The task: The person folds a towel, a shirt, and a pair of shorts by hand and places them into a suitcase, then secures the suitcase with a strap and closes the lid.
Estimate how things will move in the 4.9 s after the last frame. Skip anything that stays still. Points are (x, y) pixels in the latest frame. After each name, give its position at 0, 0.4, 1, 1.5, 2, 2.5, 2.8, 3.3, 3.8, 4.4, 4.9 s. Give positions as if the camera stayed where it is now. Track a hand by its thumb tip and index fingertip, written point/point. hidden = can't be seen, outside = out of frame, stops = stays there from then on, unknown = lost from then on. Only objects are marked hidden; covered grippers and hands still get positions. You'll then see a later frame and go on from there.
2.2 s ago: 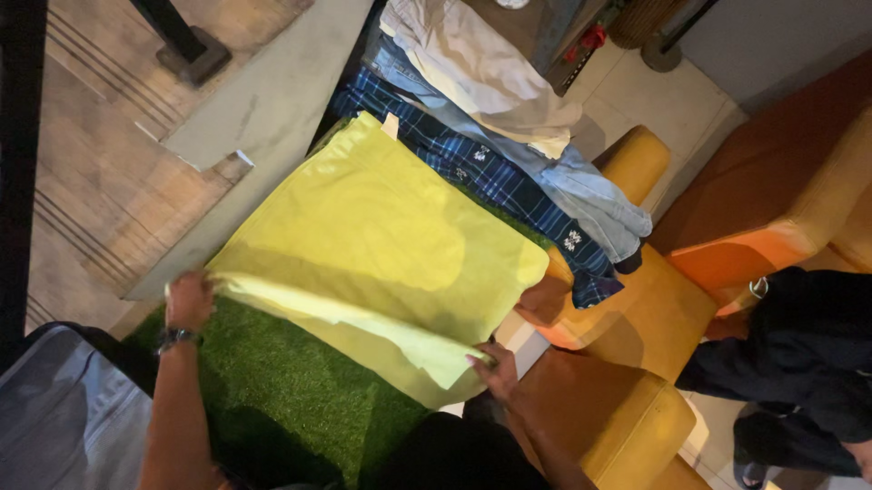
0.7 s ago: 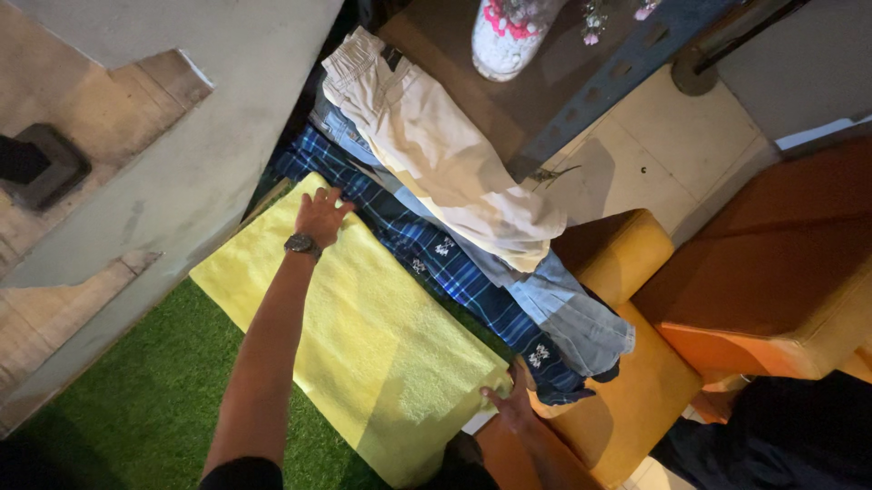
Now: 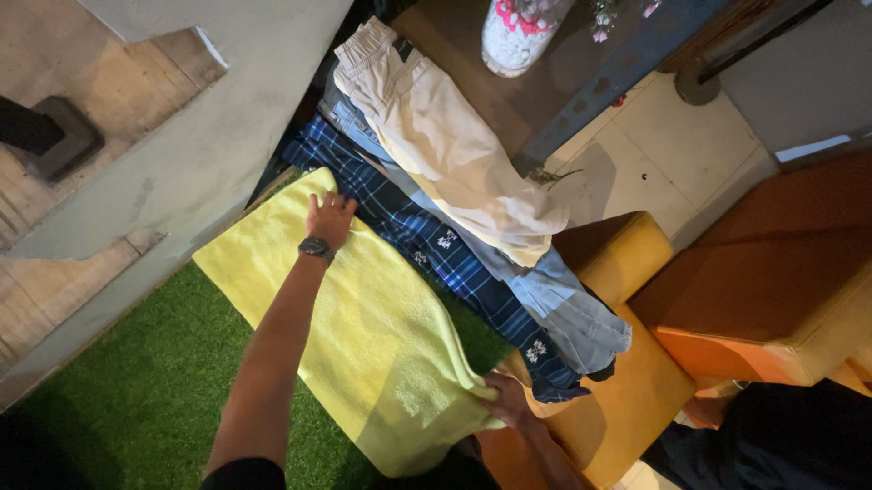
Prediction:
yellow towel: (349, 317) (348, 329) (343, 358) (176, 331) (224, 357) (256, 367) (259, 369) (238, 392) (264, 366) (260, 380) (269, 389)
left hand: (346, 218)/(355, 207) (320, 237)/(318, 232) (204, 326)/(202, 305) outside outside outside outside outside outside outside outside
right hand: (479, 402)/(476, 381) (478, 408)/(466, 396) (474, 346)/(459, 331) (340, 207)/(324, 196) (400, 276)/(377, 275) (432, 317)/(414, 305) (421, 310)/(414, 306) (406, 267)/(401, 271) (439, 321)/(409, 305) (425, 302)/(409, 302) (400, 262)/(387, 253)

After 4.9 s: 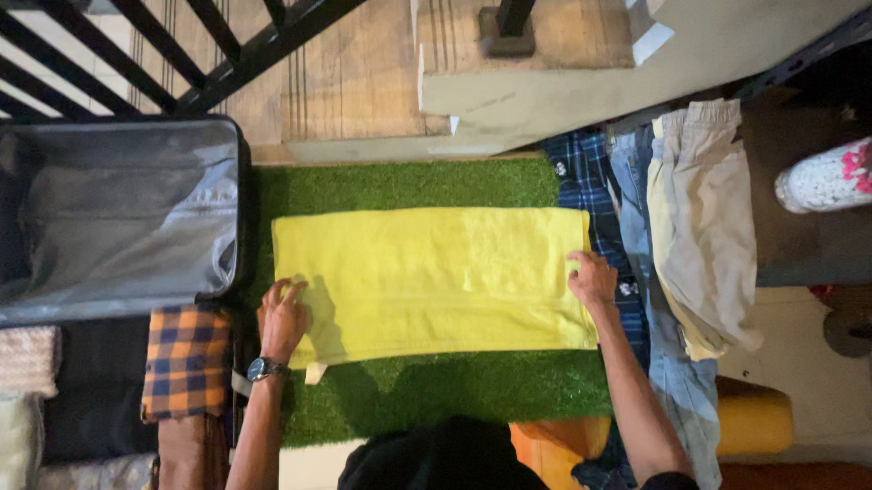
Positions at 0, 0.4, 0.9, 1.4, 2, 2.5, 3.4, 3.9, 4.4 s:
yellow towel: (433, 282) (439, 287) (433, 282) (434, 284) (434, 284) (434, 284) (435, 282) (429, 281) (392, 285)
left hand: (300, 306)/(305, 282) (314, 245)/(314, 212) (319, 231)/(315, 213) (354, 236)/(344, 213) (422, 285)/(421, 259) (302, 311)/(279, 290) (292, 342)/(280, 332) (349, 321)/(330, 296) (434, 279)/(417, 271)
right hand: (575, 275)/(570, 261) (560, 230)/(553, 205) (544, 214)/(541, 192) (481, 242)/(492, 221) (436, 284)/(447, 254) (550, 294)/(568, 272) (583, 308)/(590, 298) (547, 288)/(546, 282) (439, 341)/(424, 316)

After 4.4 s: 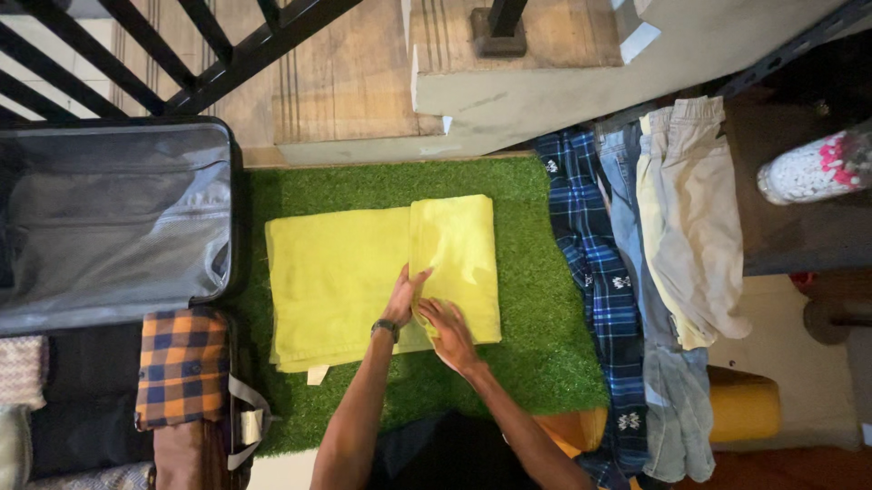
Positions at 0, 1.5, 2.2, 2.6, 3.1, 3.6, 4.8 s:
yellow towel: (384, 279) (378, 284) (361, 282) (351, 294) (355, 291) (356, 284) (388, 283)
left hand: (427, 272)/(409, 265) (419, 251)/(400, 238) (310, 245)/(297, 230) (285, 281)/(258, 260) (288, 303)/(266, 291) (319, 315)/(296, 305) (430, 316)/(416, 290)
right hand: (434, 334)/(418, 308) (454, 334)/(435, 320) (352, 361)/(328, 338) (310, 392)/(301, 352) (386, 361)/(383, 323) (355, 320)/(369, 290) (387, 243)/(398, 213)

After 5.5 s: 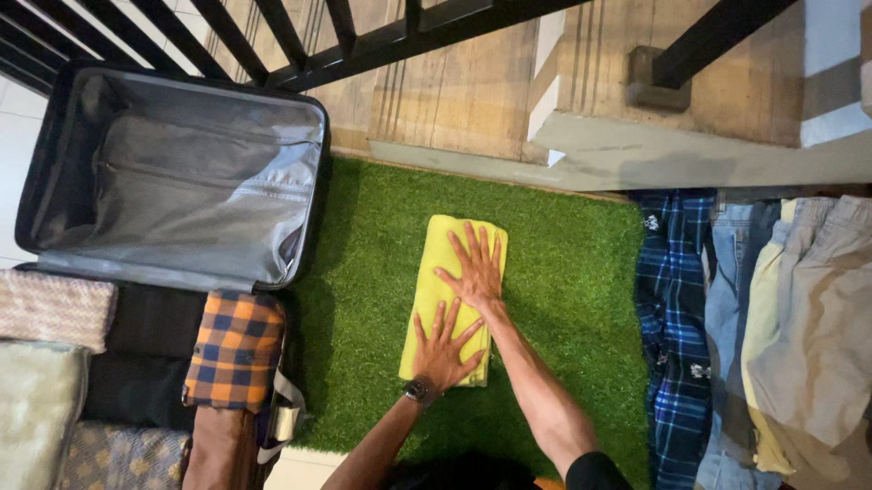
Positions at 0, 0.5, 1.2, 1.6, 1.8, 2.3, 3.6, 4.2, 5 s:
yellow towel: (454, 299) (454, 299) (457, 293) (461, 300) (463, 315) (463, 387) (97, 404) (132, 392) (103, 401)
left hand: (483, 354)/(480, 319) (499, 362)/(488, 318) (441, 328)/(414, 300) (440, 332)/(424, 311) (441, 351)/(423, 322) (432, 436)/(414, 373) (33, 479)/(37, 410) (106, 450)/(68, 398) (183, 446)/(166, 402)
right hand: (434, 271)/(452, 231) (449, 281)/(461, 248) (489, 274)/(518, 270) (481, 272)/(496, 259) (488, 286)/(507, 262) (490, 352)/(517, 312) (154, 342)/(189, 286) (181, 307)/(222, 271) (137, 325)/(156, 274)

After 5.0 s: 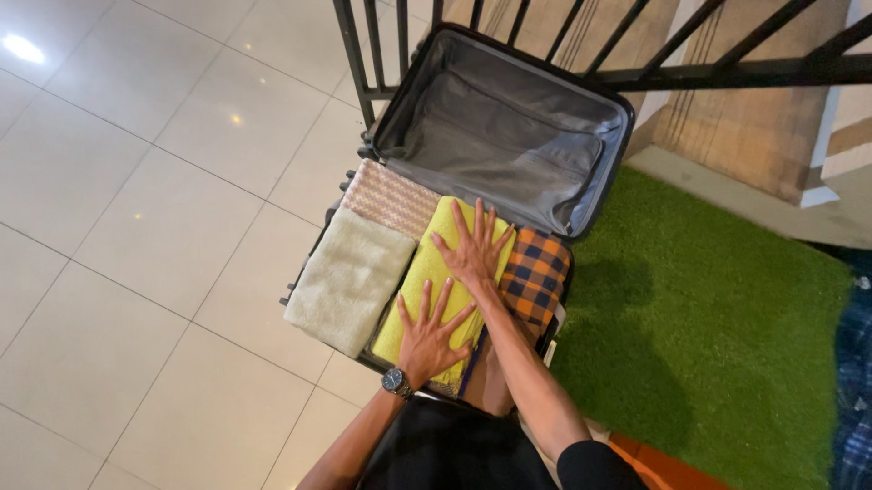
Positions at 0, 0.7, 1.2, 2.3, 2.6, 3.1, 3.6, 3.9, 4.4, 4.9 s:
blue plaid garment: (856, 374) (856, 374) (856, 374) (856, 374) (856, 374) (856, 374) (856, 374) (850, 396) (819, 396) (738, 381)
left hand: (470, 344)/(474, 302) (471, 325)/(476, 306) (460, 317)/(465, 292) (473, 338)/(474, 301) (473, 338)/(475, 301) (536, 303)/(541, 274) (723, 357)/(726, 350) (758, 388)/(760, 383) (726, 384)/(724, 378) (690, 348)/(677, 348)
right hand: (433, 238)/(454, 204) (429, 235)/(454, 200) (429, 232)/(456, 197) (435, 239)/(453, 205) (434, 240)/(452, 207) (546, 275)/(551, 259) (740, 364)/(762, 356) (817, 422)/outside (786, 412)/(800, 401) (683, 411)/(681, 385)

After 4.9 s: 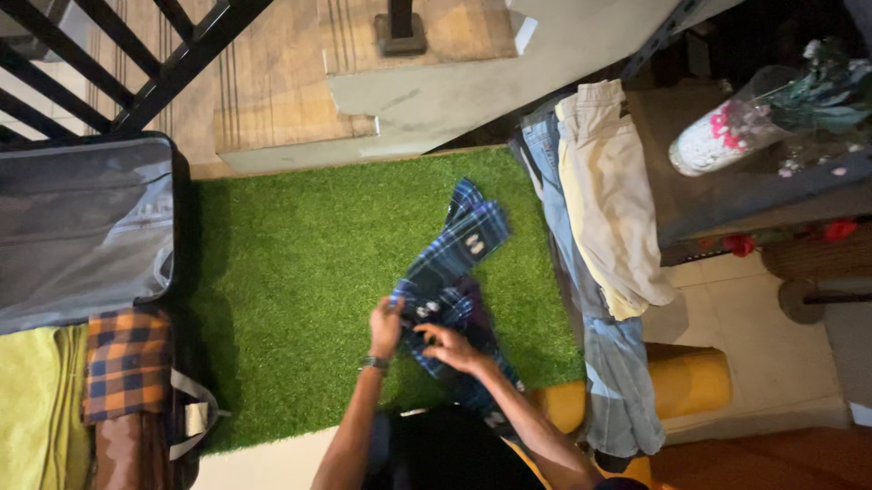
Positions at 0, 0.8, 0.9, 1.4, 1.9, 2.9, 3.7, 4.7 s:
blue plaid garment: (450, 299) (410, 323) (410, 322) (399, 310) (393, 295) (391, 291) (386, 295) (379, 237)
left hand: (402, 295)/(402, 297) (405, 293)/(382, 270) (397, 277)/(382, 268) (333, 268)/(334, 262) (384, 301)/(384, 292) (378, 256)/(361, 245) (313, 273)/(318, 266) (242, 183)/(235, 191)
right hand: (422, 354)/(415, 330) (410, 261)/(407, 258) (409, 258)/(402, 252) (412, 287)/(420, 280) (429, 218)/(455, 186) (373, 234)/(367, 230) (422, 239)/(443, 234) (491, 168)/(500, 157)

